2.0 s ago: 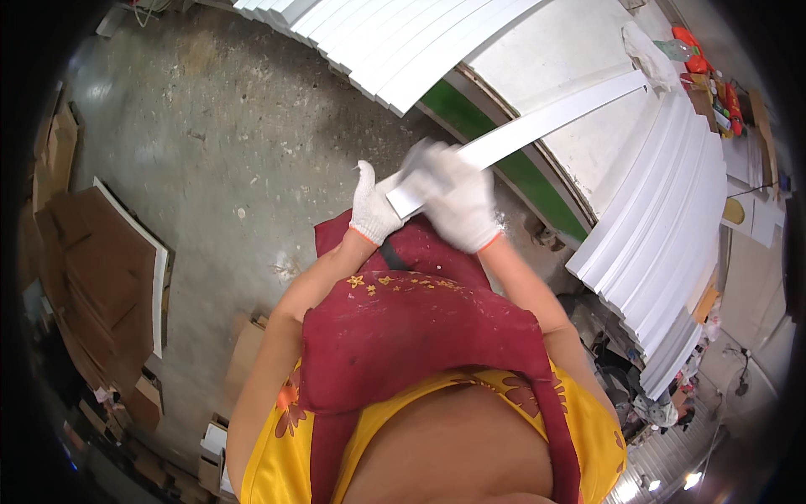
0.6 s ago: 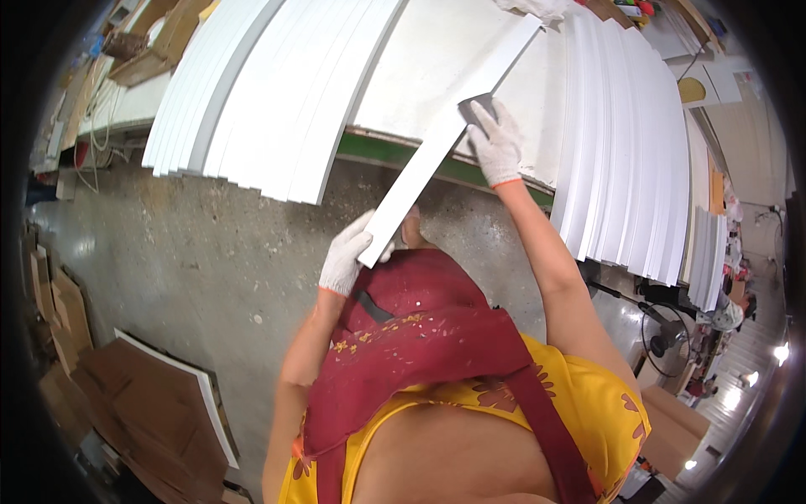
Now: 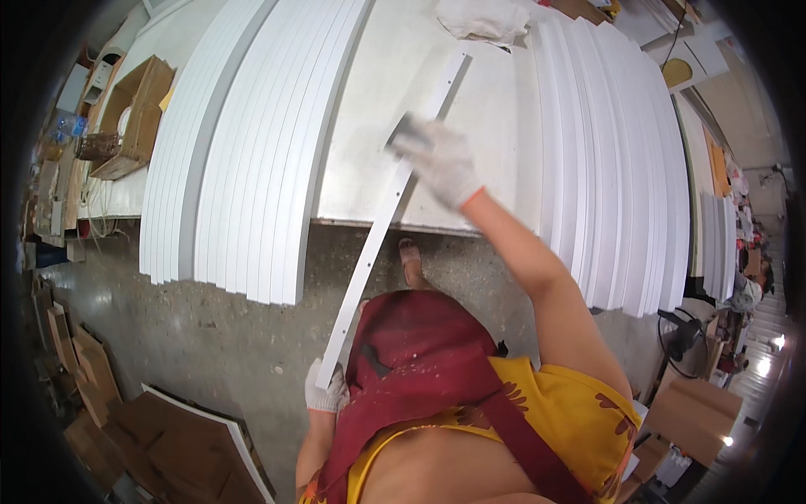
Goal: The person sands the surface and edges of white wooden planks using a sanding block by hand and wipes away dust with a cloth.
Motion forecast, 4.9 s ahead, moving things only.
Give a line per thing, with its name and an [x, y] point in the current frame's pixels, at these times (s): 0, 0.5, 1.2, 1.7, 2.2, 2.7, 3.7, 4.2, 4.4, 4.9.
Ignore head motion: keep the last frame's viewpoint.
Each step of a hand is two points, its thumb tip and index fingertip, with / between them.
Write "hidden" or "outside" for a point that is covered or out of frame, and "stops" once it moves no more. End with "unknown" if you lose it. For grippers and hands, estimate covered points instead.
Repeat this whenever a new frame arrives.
gray sanding block: [405, 135] [465, 43] [456, 45] [397, 155] [350, 264] [361, 259] [344, 341] [419, 48] [435, 28] [437, 32]
left hand: [318, 358]/[327, 372] [318, 371]/[328, 382] [333, 382]/[339, 386] [334, 347]/[346, 345] [349, 313]/[365, 310] [348, 313]/[365, 309] [340, 332]/[353, 325] [320, 359]/[347, 358] [324, 362]/[348, 363] [342, 371]/[345, 371]
right hand: [410, 160]/[396, 146] [471, 51]/[467, 37] [456, 56]/[451, 39] [408, 185]/[392, 168] [367, 279]/[353, 278] [373, 276]/[365, 271] [366, 357]/[345, 358] [419, 63]/[413, 48] [436, 35]/[435, 23] [440, 43]/[435, 28]

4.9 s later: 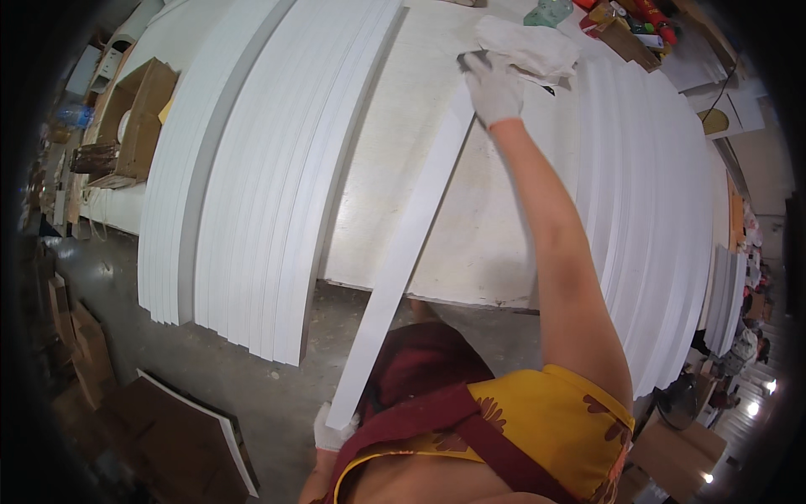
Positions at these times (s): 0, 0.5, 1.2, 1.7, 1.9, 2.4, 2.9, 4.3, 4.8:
long white wooden plank: [408, 239] [405, 245] [405, 239] [407, 245] [410, 250] [414, 252] [400, 286] [392, 284] [391, 267]
gray sanding block: [472, 62] [413, 159] [446, 151] [408, 154] [347, 371] [350, 334] [345, 401] [382, 336] [343, 415]
left hand: [342, 411]/[345, 412] [337, 409]/[348, 409] [347, 409]/[351, 406] [334, 405]/[350, 400] [334, 396]/[353, 393] [346, 361]/[367, 349] [348, 354]/[371, 348] [329, 371]/[373, 350] [348, 392]/[356, 377]
right hand: [473, 76]/[469, 56] [428, 181]/[404, 171] [451, 179]/[434, 160] [419, 176]/[404, 157] [364, 393]/[347, 389] [367, 349]/[346, 345] [366, 412]/[344, 418] [401, 350]/[375, 351] [363, 428]/[344, 430]

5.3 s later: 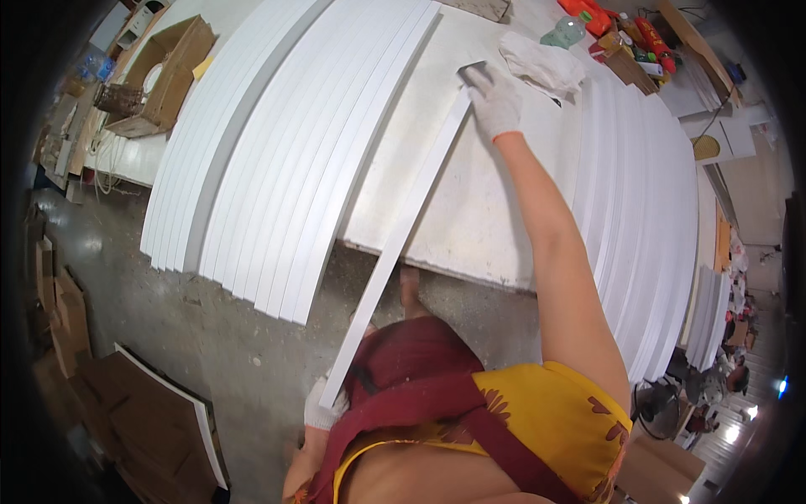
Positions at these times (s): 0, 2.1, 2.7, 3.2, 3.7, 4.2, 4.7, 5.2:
long white wooden plank: [401, 231] [399, 239] [401, 245] [397, 248] [400, 246] [385, 263] [397, 244] [409, 256]
gray sanding block: [474, 74] [350, 316] [338, 370] [442, 125] [477, 70] [375, 235] [436, 99] [463, 66]
left hand: [318, 376]/[335, 371] [353, 329]/[363, 332] [355, 341]/[368, 337] [320, 392]/[327, 379] [307, 395]/[330, 387] [319, 386]/[335, 385] [342, 392]/[342, 391] [349, 403]/[352, 399]
right hand: [472, 91]/[469, 71] [373, 338]/[353, 335] [353, 384]/[342, 384] [448, 146]/[433, 127] [481, 78]/[479, 64] [389, 261]/[369, 250] [440, 115]/[429, 102] [462, 79]/[456, 62]

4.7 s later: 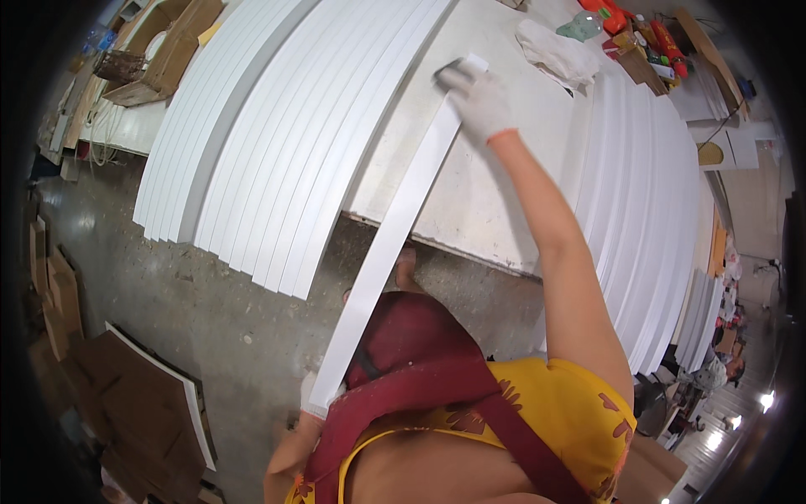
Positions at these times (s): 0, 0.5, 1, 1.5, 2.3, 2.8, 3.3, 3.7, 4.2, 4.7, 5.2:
long white wooden plank: [398, 222] [409, 235] [395, 241] [411, 244] [416, 241] [409, 248] [399, 253] [402, 249] [388, 261] [405, 239] [398, 245]
gray sanding block: [451, 77] [479, 47] [329, 332] [323, 371] [338, 366] [442, 179] [348, 376] [355, 358] [402, 206] [500, 68] [442, 111]
left hand: [337, 373]/[336, 371] [343, 385]/[346, 380] [327, 355]/[343, 349] [368, 342]/[368, 328] [366, 328]/[377, 322] [353, 313]/[380, 303] [383, 355]/[387, 336] [377, 344]/[388, 321] [333, 374]/[346, 373] [323, 394]/[339, 382] [324, 393]/[333, 377]
right hand: [455, 93]/[444, 80] [477, 60]/[472, 43] [349, 348]/[332, 343] [345, 379]/[323, 378] [366, 375]/[345, 379] [442, 196]/[437, 169] [380, 389]/[351, 394] [381, 374]/[360, 377] [416, 236]/[394, 220] [499, 64]/[495, 56] [452, 134]/[438, 117]

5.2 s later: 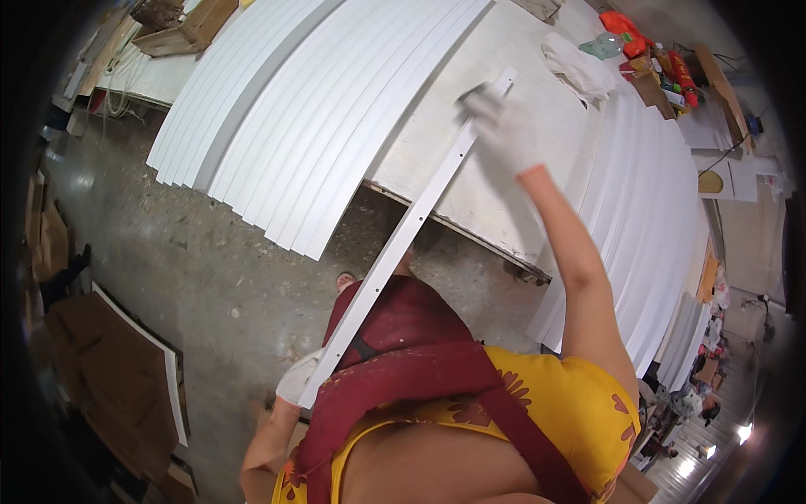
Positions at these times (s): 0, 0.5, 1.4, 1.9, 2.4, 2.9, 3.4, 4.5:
long white wooden plank: [409, 226] [415, 223] [404, 227] [411, 206] [397, 219] [394, 227] [387, 246] [367, 259]
gray sanding block: [474, 102] [452, 141] [432, 197] [523, 72] [489, 55] [340, 305] [310, 363] [296, 340]
left hand: [317, 366]/[326, 351] [329, 364]/[347, 353] [318, 366]/[331, 361] [318, 367]/[329, 358] [307, 353]/[329, 356] [317, 341]/[334, 342] [318, 323]/[336, 323] [304, 309]/[337, 297]
right hand: [480, 124]/[468, 106] [458, 172]/[446, 154] [440, 234]/[431, 208] [523, 79]/[528, 64] [481, 73]/[483, 53] [361, 326]/[347, 323] [335, 374]/[314, 374] [331, 362]/[300, 354]

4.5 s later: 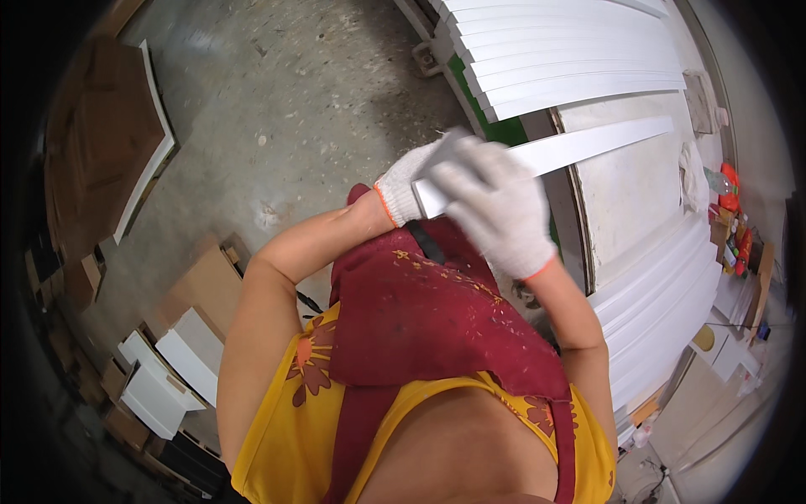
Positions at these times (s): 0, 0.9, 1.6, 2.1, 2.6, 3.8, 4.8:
long white wooden plank: [554, 151] [553, 142] [566, 147] [525, 146] [521, 146] [536, 131] [491, 144]
gray sanding block: [447, 157] [438, 205] [432, 207] [614, 127] [666, 121] [561, 133] [619, 115]
left hand: [452, 145]/[485, 161] [443, 109]/[502, 140] [482, 167]/[509, 177] [380, 215]/[390, 215] [373, 203]/[379, 219] [436, 204]/[446, 190] [365, 237]/[373, 234]
right hand: [457, 206]/[442, 172] [457, 248]/[433, 225] [444, 250]/[429, 233] [600, 144]/[606, 123] [665, 125]/[666, 117] [561, 161]/[564, 152] [608, 126]/[608, 110]

